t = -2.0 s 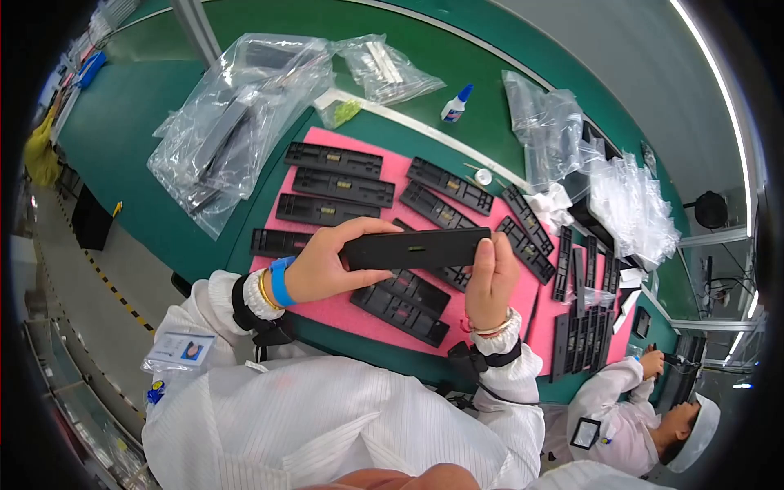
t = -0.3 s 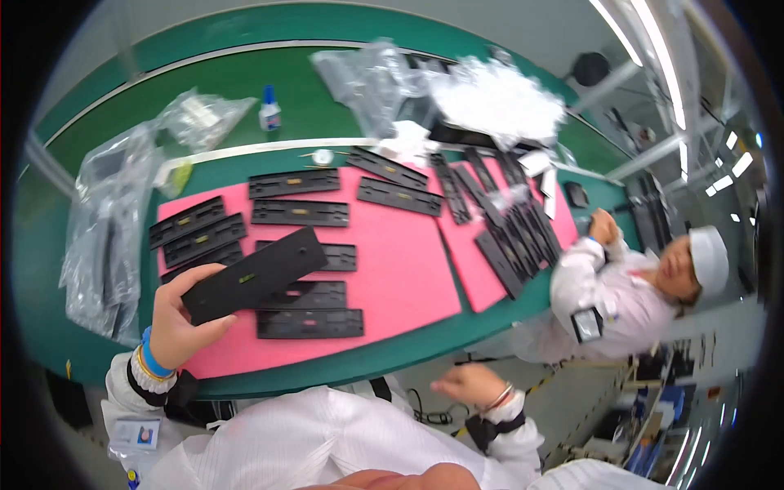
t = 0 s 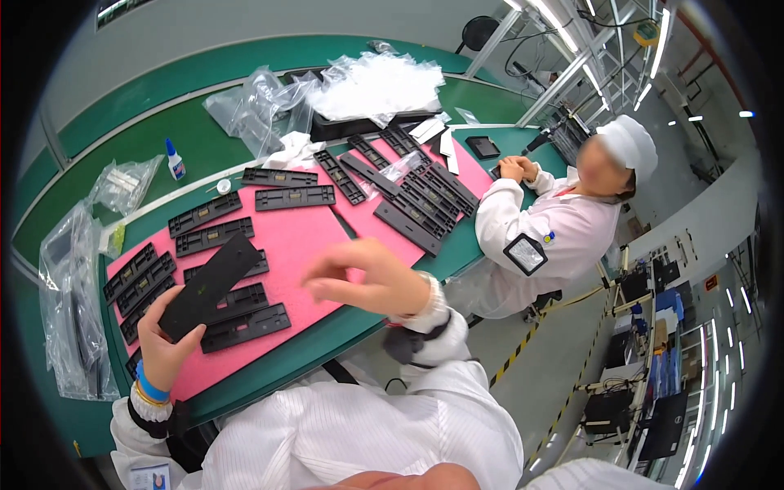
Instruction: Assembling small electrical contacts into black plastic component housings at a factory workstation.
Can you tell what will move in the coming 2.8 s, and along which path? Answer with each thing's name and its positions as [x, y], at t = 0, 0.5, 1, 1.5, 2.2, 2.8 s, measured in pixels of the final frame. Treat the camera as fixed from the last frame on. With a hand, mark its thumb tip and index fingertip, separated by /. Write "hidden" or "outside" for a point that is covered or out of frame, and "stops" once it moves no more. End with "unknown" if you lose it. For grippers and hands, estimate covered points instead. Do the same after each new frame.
right hand: [314, 298]/[302, 284] [238, 222]/[232, 224] [245, 235]/[237, 252] [245, 237]/[254, 253] [268, 243]/[278, 249] [401, 392]/[401, 395]

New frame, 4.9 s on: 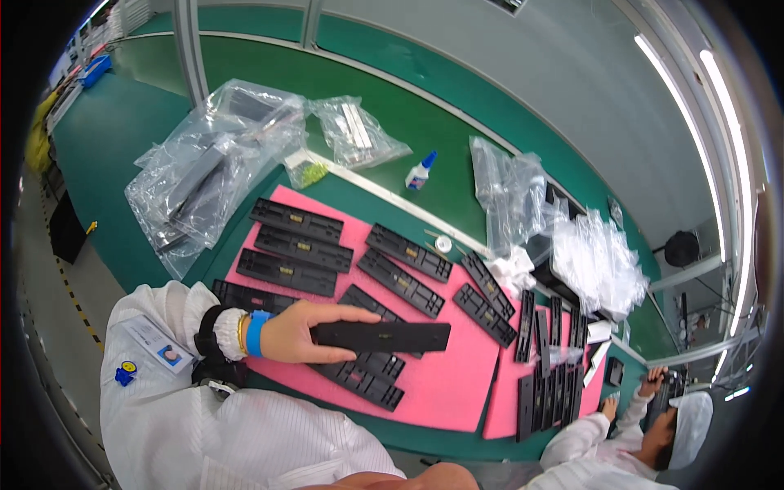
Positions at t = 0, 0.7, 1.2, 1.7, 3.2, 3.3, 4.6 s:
black plastic housing with yellow-green insert: [381, 337] [390, 321] [384, 318] [384, 316] [384, 292] [386, 291] [415, 317]
left hand: [348, 360]/[376, 320] [354, 344]/[378, 299] [353, 343]/[375, 300] [352, 322]/[368, 289] [346, 311]/[342, 240] [345, 311]/[341, 238] [351, 335]/[370, 292]
right hand: [449, 426]/[441, 434] [561, 418]/[556, 413] [451, 308]/[430, 296] [450, 318]/[435, 309] [395, 344]/[398, 336] [402, 338]/[404, 332] [485, 312]/[458, 300]

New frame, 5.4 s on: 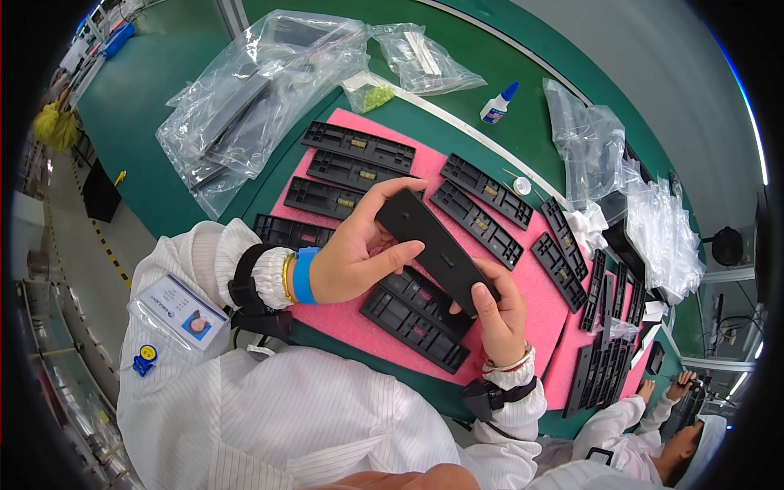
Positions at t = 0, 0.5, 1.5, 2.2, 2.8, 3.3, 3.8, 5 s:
black plastic housing with yellow-green insert: [439, 254] [440, 253] [474, 261] [473, 280] [433, 269] [450, 270] [466, 267] [557, 261]
left hand: [416, 253]/[420, 185] [418, 256]/[420, 188] [420, 284]/[447, 245] [413, 290]/[443, 252] [420, 267]/[433, 191] [421, 282]/[437, 203] [424, 285]/[439, 232] [365, 395]/[356, 381]
right hand: [477, 288]/[467, 263] [478, 285]/[466, 260] [547, 272]/[535, 242] [534, 278]/[508, 257] [436, 314]/[428, 295] [432, 320]/[430, 285] [440, 317]/[440, 287] [540, 278]/[527, 267]

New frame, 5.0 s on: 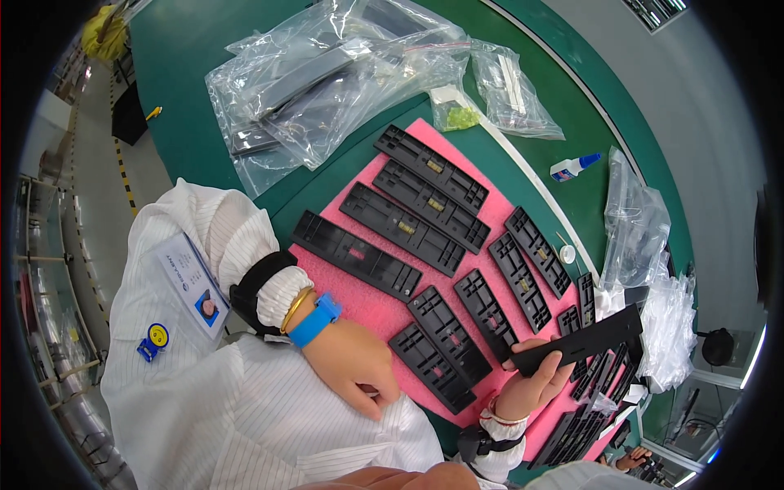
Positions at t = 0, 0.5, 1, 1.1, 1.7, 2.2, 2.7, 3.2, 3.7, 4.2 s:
black plastic housing with yellow-green insert: [581, 342] [577, 345] [579, 342] [579, 344] [593, 347] [595, 346] [595, 338] [560, 321] [548, 309] [545, 306]
left hand: [373, 421]/[364, 403] [392, 408]/[378, 393] [392, 405]/[381, 391] [389, 405]/[379, 392] [386, 400]/[381, 387] [382, 400]/[381, 391] [383, 398]/[380, 388] [371, 396]/[368, 388] [368, 392]/[365, 385] [365, 391]/[364, 384]
right hand: [561, 353]/[553, 337] [550, 367]/[551, 346] [557, 370]/[555, 348] [557, 373]/[555, 352] [567, 375]/[567, 348] [566, 374]/[568, 348] [584, 364]/[577, 337] [517, 352]/[515, 336] [515, 348]/[521, 329] [499, 345]/[519, 328]

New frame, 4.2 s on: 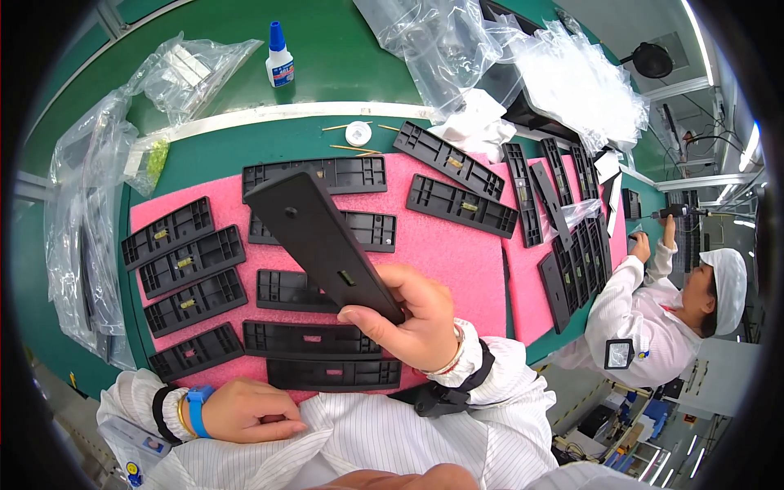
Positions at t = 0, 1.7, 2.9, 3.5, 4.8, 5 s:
black plastic housing with yellow-green insert: [328, 249] [213, 83] stops
black plastic housing with yellow-green insert: [450, 160] hidden [461, 139] [201, 279] [235, 319] [239, 309]
left hand: [299, 434]/[296, 429] [313, 413]/[326, 401] [291, 401]/[305, 390] [230, 353]/[223, 276] [210, 334]/[223, 328] [218, 337]/[229, 331]
right hand: [345, 316]/[352, 277] [266, 87]/[267, 76] [491, 158]/[497, 143] [276, 296]/[276, 282] [285, 225]/[289, 195] [297, 211]/[289, 185]

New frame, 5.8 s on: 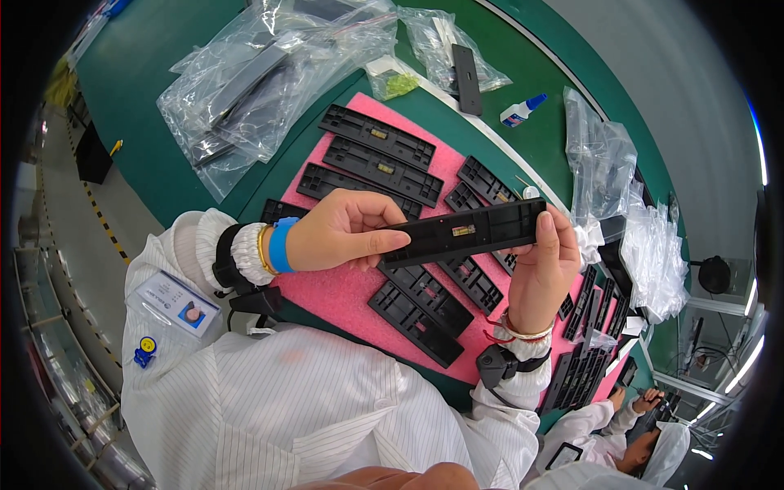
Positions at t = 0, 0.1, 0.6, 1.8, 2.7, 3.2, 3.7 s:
black plastic housing with yellow-green insert: [462, 232] [462, 232] [400, 219] [444, 192] [445, 194] [443, 192] [439, 191]
left hand: [401, 241]/[401, 244] [402, 241]/[402, 244] [332, 127]/[377, 179] [401, 240]/[409, 232] stops
right hand: [548, 221]/[539, 204] [552, 223]/[543, 205] [447, 257]/[445, 228] [428, 258]/[444, 245] [424, 260]/[449, 248] [424, 258]/[445, 246] [423, 256]/[440, 245]

